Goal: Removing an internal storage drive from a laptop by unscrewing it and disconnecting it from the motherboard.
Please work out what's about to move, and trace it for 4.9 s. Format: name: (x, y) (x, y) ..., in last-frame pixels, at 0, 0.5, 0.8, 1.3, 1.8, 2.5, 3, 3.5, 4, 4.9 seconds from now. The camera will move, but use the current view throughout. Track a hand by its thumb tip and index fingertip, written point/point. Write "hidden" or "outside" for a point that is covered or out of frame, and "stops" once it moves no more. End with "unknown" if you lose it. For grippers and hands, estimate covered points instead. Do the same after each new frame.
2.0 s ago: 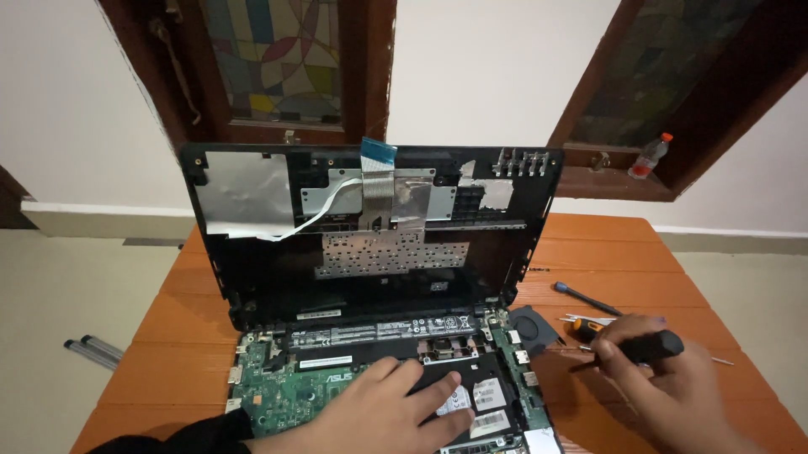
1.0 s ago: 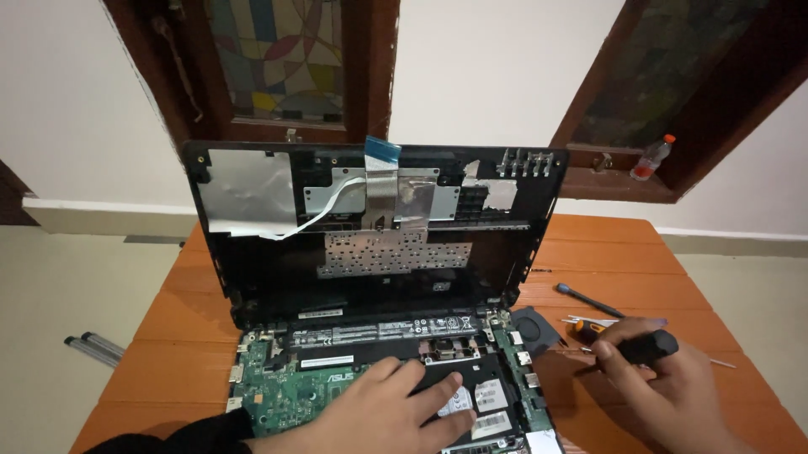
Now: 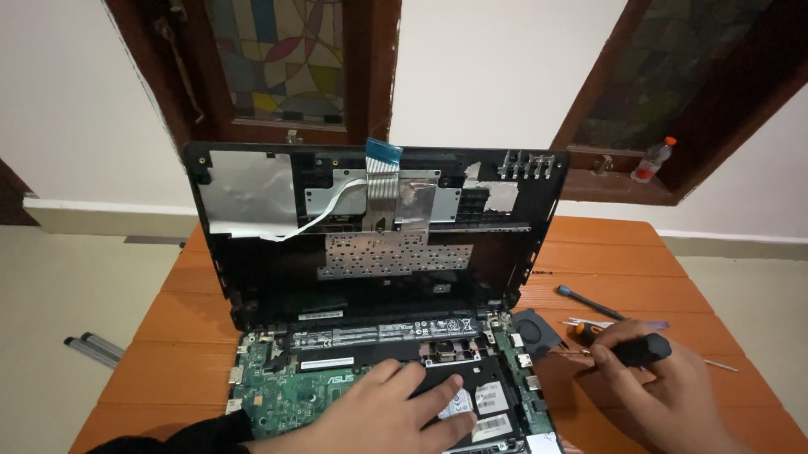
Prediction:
black-handled screwdriver: (630, 353) (656, 357) (638, 350) (636, 346) (634, 353) (633, 355) (632, 353) (658, 363) (636, 357) (632, 348)
right hand: (598, 352)/(601, 355) (621, 344)/(627, 338) (606, 349)/(610, 337) (607, 349)/(620, 318) (604, 352)/(658, 308) (609, 354)/(647, 316) (606, 354)/(643, 317) (629, 361)/(696, 333) (618, 353)/(647, 325) (607, 352)/(640, 312)

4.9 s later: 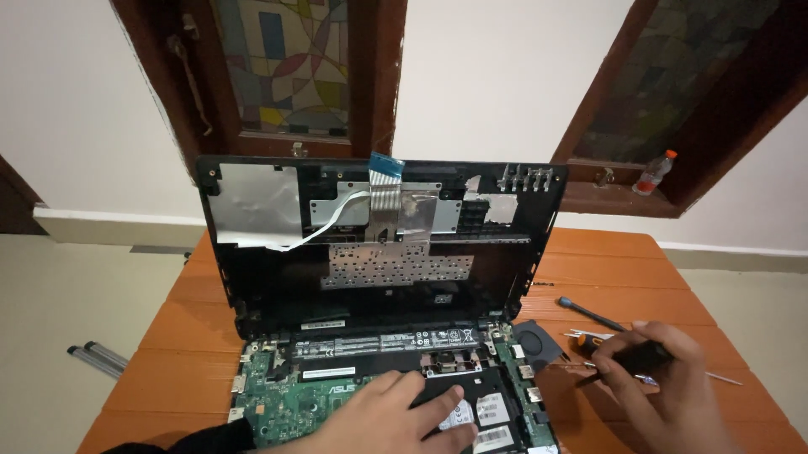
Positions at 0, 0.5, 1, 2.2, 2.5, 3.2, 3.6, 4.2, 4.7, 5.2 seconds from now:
black-handled screwdriver: (630, 361) (629, 363) (608, 356) (521, 347) stops
left hand: outside/(474, 430) outside/(472, 430) outside/(482, 434) (453, 442)/(458, 433) (453, 439)/(457, 433) (455, 444)/(458, 430) (453, 448)/(458, 431) (454, 451)/(458, 432) (454, 446)/(456, 430) outside
right hand: (607, 364)/(638, 324) (600, 363)/(619, 355) (580, 365)/(633, 318) (499, 360)/(524, 312) (493, 361)/(503, 338) (496, 366)/(517, 317) (502, 363)/(520, 320) (497, 360)/(508, 326) (492, 359)/(493, 352) (496, 364)/(507, 318)

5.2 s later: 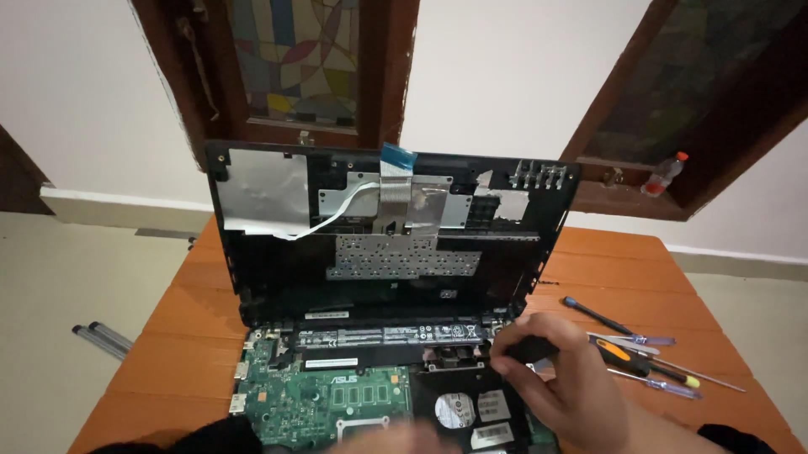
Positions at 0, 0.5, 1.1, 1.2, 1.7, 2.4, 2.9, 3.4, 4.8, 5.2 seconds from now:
black-handled screwdriver: (526, 352) (521, 347) (534, 342) (531, 341) (532, 350) (545, 353) (551, 355) (549, 353) (545, 358) (556, 354)
left hand: outside (443, 440)/(452, 429) (449, 449)/(448, 425) (446, 446)/(450, 424) (448, 444)/(450, 424) (450, 447)/(446, 431) outside/(448, 430) (450, 442)/(453, 428) stops
right hand: (502, 362)/(516, 316) (537, 366)/(509, 310) (521, 349)/(522, 331) (524, 349)/(522, 327) (522, 353)/(511, 342) (533, 357)/(524, 346) (540, 362)/(534, 348) (523, 378)/(550, 345) (563, 362)/(517, 319) (538, 364)/(550, 346)

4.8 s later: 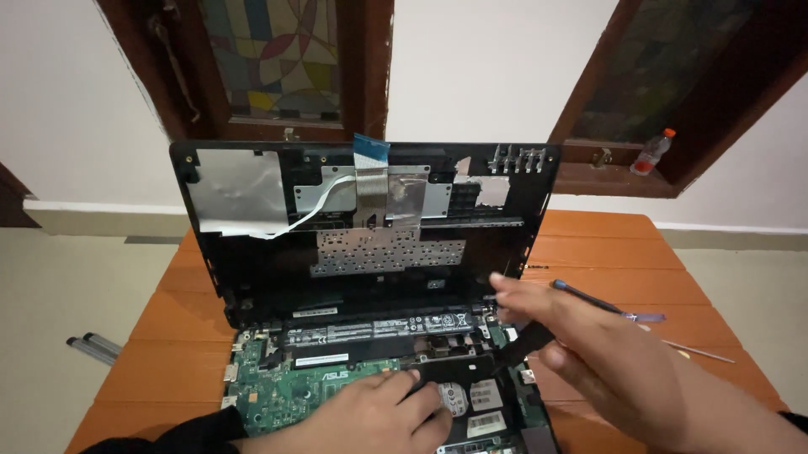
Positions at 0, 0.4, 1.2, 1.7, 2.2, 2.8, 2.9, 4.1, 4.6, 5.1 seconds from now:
black-handled screwdriver: (526, 343) (540, 339) (543, 335) (537, 331) (516, 330) (518, 340) (519, 339) stops
left hand: (440, 428)/(442, 416) (441, 432)/(441, 419) (440, 428)/(440, 417) (439, 438)/(440, 416) (440, 443)/(443, 415) (421, 393)/(396, 405) (384, 374)/(388, 367) (374, 390)/(397, 371) (382, 386)/(398, 372) (382, 385)/(395, 374)
right hand: (543, 346)/(498, 306) (524, 350)/(535, 331) (508, 339)/(512, 342) (501, 337)/(508, 339) (512, 345)/(499, 315) (491, 356)/(507, 329) (490, 354)/(505, 331) (493, 345)/(503, 329) stops

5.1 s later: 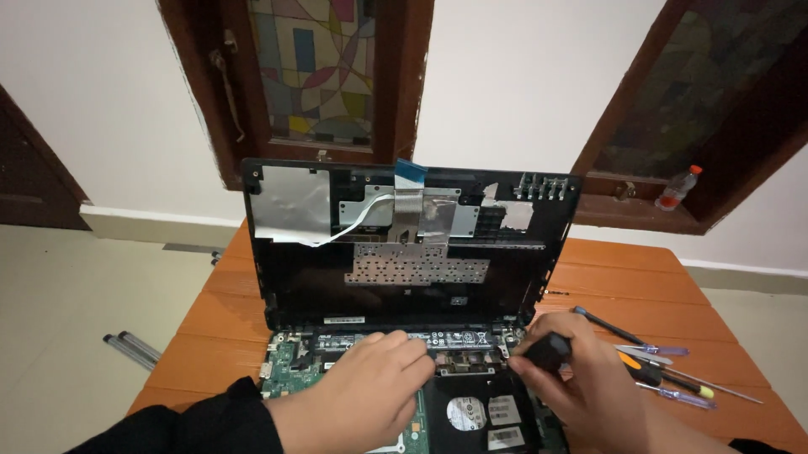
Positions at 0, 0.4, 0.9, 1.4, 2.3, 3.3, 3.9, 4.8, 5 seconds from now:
black-handled screwdriver: (544, 353) (544, 354) (543, 355) (542, 356) (540, 363) (545, 355) (541, 354) (533, 383) (532, 378)
left hand: (406, 393)/(419, 384) (408, 393)/(425, 378) (418, 390)/(434, 371) outside/(446, 376) stops
right hand: (515, 358)/(526, 348) (515, 359)/(525, 349) (515, 360)/(524, 349) (512, 362)/(522, 352) (512, 370)/(520, 353) (520, 360)/(535, 345) (528, 363)/(533, 338) (522, 385)/(525, 382) (520, 376)/(525, 368)

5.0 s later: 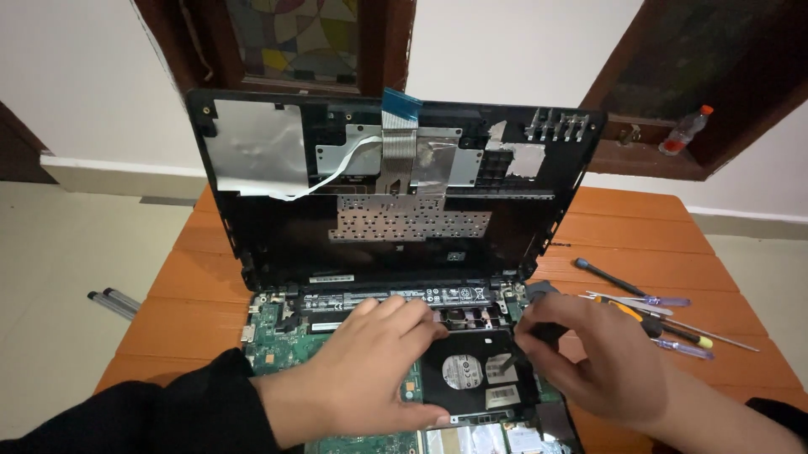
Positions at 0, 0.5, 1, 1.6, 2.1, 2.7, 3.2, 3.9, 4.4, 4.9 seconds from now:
left hand: (446, 425)/(443, 332) (447, 425)/(444, 333) (451, 429)/(446, 339) (447, 430)/(466, 345) (452, 439)/(490, 371) (456, 438)/(494, 378) (455, 434)/(510, 384) (454, 434)/(478, 361) (454, 432)/(480, 356) (451, 434)/(495, 353)
right hand: (523, 338)/(529, 329) (521, 345)/(531, 345) (514, 343)/(532, 353) (552, 399)/(535, 362) (565, 397)/(501, 364) (563, 396)/(506, 373) (560, 404)/(514, 365) (548, 401)/(504, 372) (547, 401)/(506, 378) (540, 422)/(499, 379)

